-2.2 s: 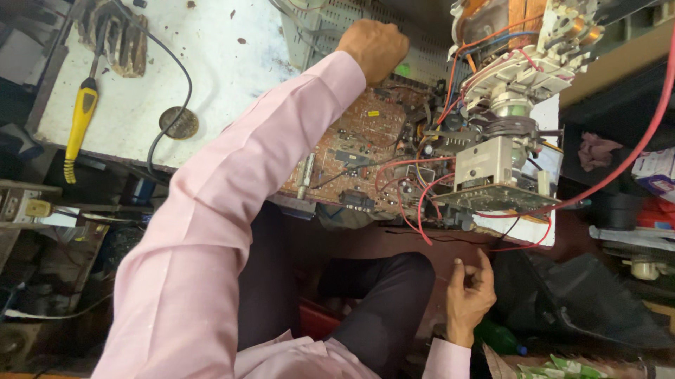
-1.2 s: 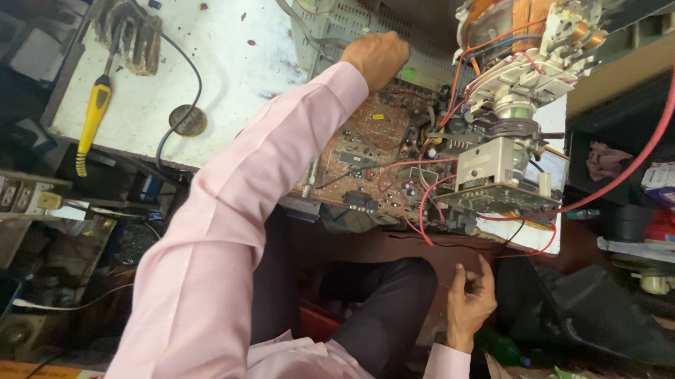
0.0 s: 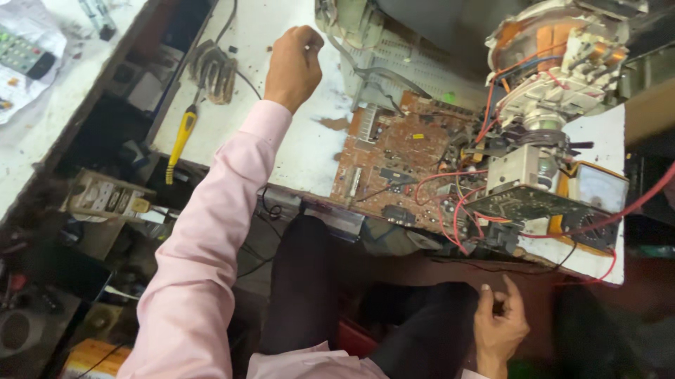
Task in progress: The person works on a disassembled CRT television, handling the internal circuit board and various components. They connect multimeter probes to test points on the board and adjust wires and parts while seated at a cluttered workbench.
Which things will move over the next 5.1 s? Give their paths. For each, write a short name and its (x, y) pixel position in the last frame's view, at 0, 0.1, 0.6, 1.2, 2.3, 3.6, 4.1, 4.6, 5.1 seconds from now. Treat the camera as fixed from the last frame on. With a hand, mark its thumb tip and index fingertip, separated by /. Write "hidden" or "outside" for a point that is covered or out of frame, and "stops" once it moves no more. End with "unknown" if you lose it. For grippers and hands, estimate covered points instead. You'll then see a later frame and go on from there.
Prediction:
thin grey wires with connector: (361, 72) (361, 72) (338, 54) (346, 61) (343, 63) (363, 74) stops
grey ribbon cable: hidden hidden hidden hidden hidden (523, 142) (494, 142) (504, 155) (500, 154)
left hand: (314, 42)/(319, 42) (343, 40)/(351, 38) (400, 58)/(402, 64) (389, 105)/(395, 104) (374, 115)/(379, 112) (329, 148)/(327, 144) (339, 148)/(334, 139) (345, 151)/(338, 142) (356, 163)/(351, 146)
right hand: (488, 288)/(505, 278) (490, 292)/(508, 281) (498, 306)/(515, 297) (485, 299)/(499, 290) (483, 308)/(496, 299) (525, 115)/(528, 102) (500, 119)/(492, 106) (453, 123)/(433, 111) (408, 124)/(405, 119)

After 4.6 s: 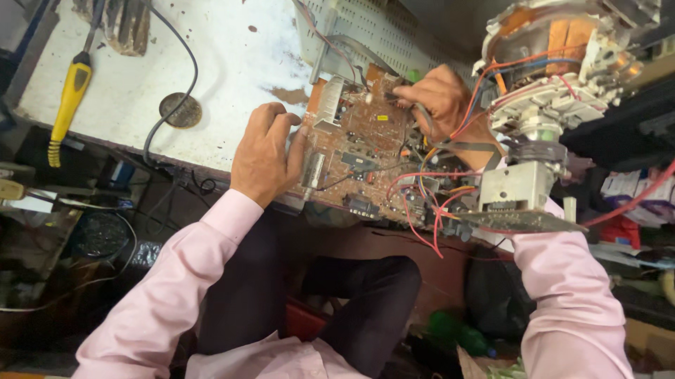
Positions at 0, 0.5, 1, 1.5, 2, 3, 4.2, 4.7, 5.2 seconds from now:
brown main circuit board: (380, 156) (380, 156) (380, 156) (380, 156) (380, 156) (375, 154) (393, 134) stops
black power cord: (187, 97) (187, 97) (187, 97) (187, 97) (187, 97) (187, 97) (200, 64) outside (254, 211)
left hand: (303, 132)/(295, 121) (316, 148)/(311, 127) (328, 213)/(337, 137) (333, 210)/(335, 135) (329, 211)/(332, 138) (279, 190)/(300, 141) (188, 3)/(167, 3) (187, 17)/(201, 5) (222, 280)/(227, 266)
right hand: (417, 106)/(399, 92) (370, 104)/(367, 97) (366, 93)/(368, 91) (364, 93)/(366, 91) (371, 101)/(367, 90) (426, 232)/(451, 212) (448, 216)/(460, 207) (394, 238)/(388, 238) (383, 35)/(274, 46)

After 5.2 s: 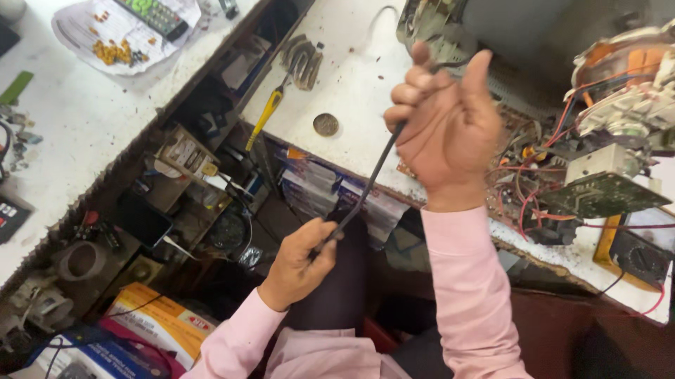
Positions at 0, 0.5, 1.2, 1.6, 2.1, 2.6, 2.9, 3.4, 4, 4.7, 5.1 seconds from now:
black power cord: (378, 171) (417, 285) outside (499, 373) outside (537, 319) (528, 307) (499, 313) (502, 309) (516, 304) (546, 327)
left hand: (331, 245)/(338, 234) (320, 311)/(327, 302) (389, 344)/(400, 334) (395, 326)/(403, 322) (381, 314)/(390, 313) (336, 315)/(354, 316) (342, 321)/(355, 325) (336, 321)/(348, 322) (340, 320)/(353, 319) (348, 322)/(355, 323) (388, 331)/(396, 335)
right hand: (485, 54)/(414, 60) outside/(571, 259) outside outside outside (626, 191)/(630, 187) (599, 161)/(602, 162) (604, 152)/(618, 164) (585, 152)/(591, 158) (613, 179)/(618, 179) (603, 294)/(598, 293)

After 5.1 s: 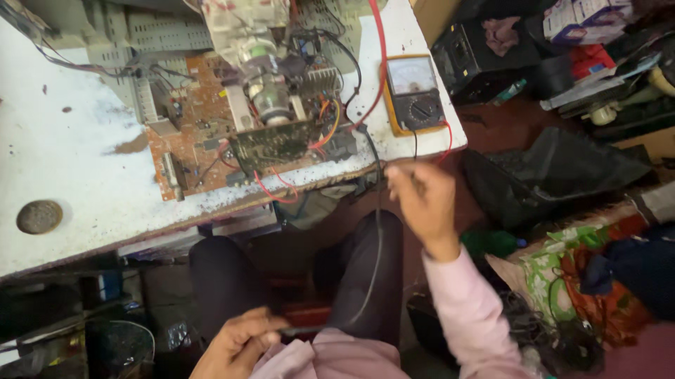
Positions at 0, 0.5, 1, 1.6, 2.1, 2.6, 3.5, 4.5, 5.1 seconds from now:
black power cord: (380, 226) (415, 175) (355, 144) (365, 123) (385, 112) (387, 112) (381, 120) (387, 113) (388, 117)
left hand: (277, 337)/(288, 331) (289, 340)/(299, 331) (303, 249)/(304, 234) (325, 229)/(330, 220) (332, 232)/(341, 227) (339, 226)/(349, 223) (338, 234)/(346, 227) stops
right hand: (394, 171)/(394, 169) (420, 95)/(408, 94) outside outside/(382, 2) outside/(395, 1) outside outside/(391, 2) outside (389, 1)/(394, 5)

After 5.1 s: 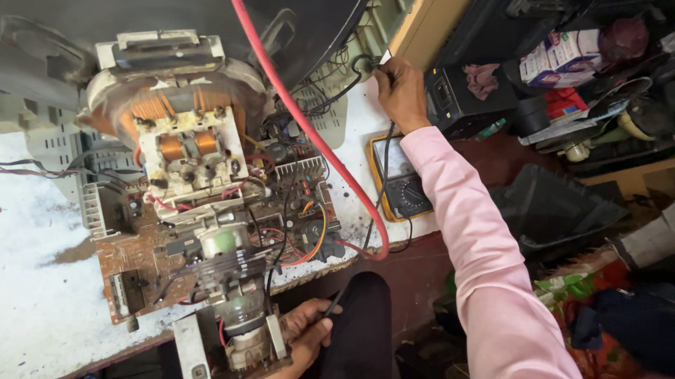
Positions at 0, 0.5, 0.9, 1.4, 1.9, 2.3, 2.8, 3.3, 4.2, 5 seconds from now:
black power cord: (380, 195) (379, 194) (372, 189) (379, 195) (373, 205) (359, 227) (301, 291) stops
yellow analog multimeter with leads: (400, 178) (400, 178) (400, 178) (400, 178) (400, 178) (403, 179) (450, 307) outside outside (415, 359)
left hand: (328, 324)/(335, 313) (330, 322)/(336, 311) (330, 324)/(338, 311) (329, 319)/(336, 310) (330, 322)/(337, 309) (320, 319)/(308, 286) (345, 352)/(375, 327) outside outside/(398, 359) outside/(227, 376)
right hand: (379, 72)/(384, 76) (376, 66)/(382, 69) (376, 62)/(386, 61) (365, 60)/(383, 6) (367, 65)/(384, 51) (384, 224)/(430, 171) (482, 366)/(455, 287) outside/(413, 360) outside (442, 374)/(426, 356)

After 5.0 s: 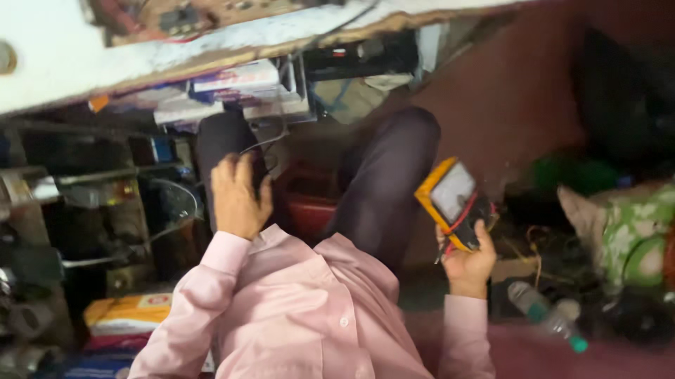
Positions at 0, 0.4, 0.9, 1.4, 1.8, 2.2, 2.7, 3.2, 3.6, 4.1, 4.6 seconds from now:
brown main circuit board: (200, 13) (200, 13) (200, 13) (200, 13) (200, 13) (200, 13) outside outside outside outside outside
black power cord: (306, 47) (306, 47) (239, 131) (252, 127) (278, 126) (303, 131) (314, 48) stops
yellow analog multimeter with leads: (457, 203) (373, 85) (332, 47) hidden hidden hidden hidden hidden hidden hidden hidden
left hand: (270, 181)/(249, 153) (240, 193)/(202, 165) (231, 193)/(199, 175) (229, 186)/(194, 157) (234, 163)/(224, 149) (222, 170)/(222, 159) (150, 50)/outside (134, 0)/outside outside outside outside
right hand: (482, 220)/(471, 202) (378, 89)/(382, 73) outside outside outside (330, 94)/(321, 94) (328, 19)/outside outside outside outside outside

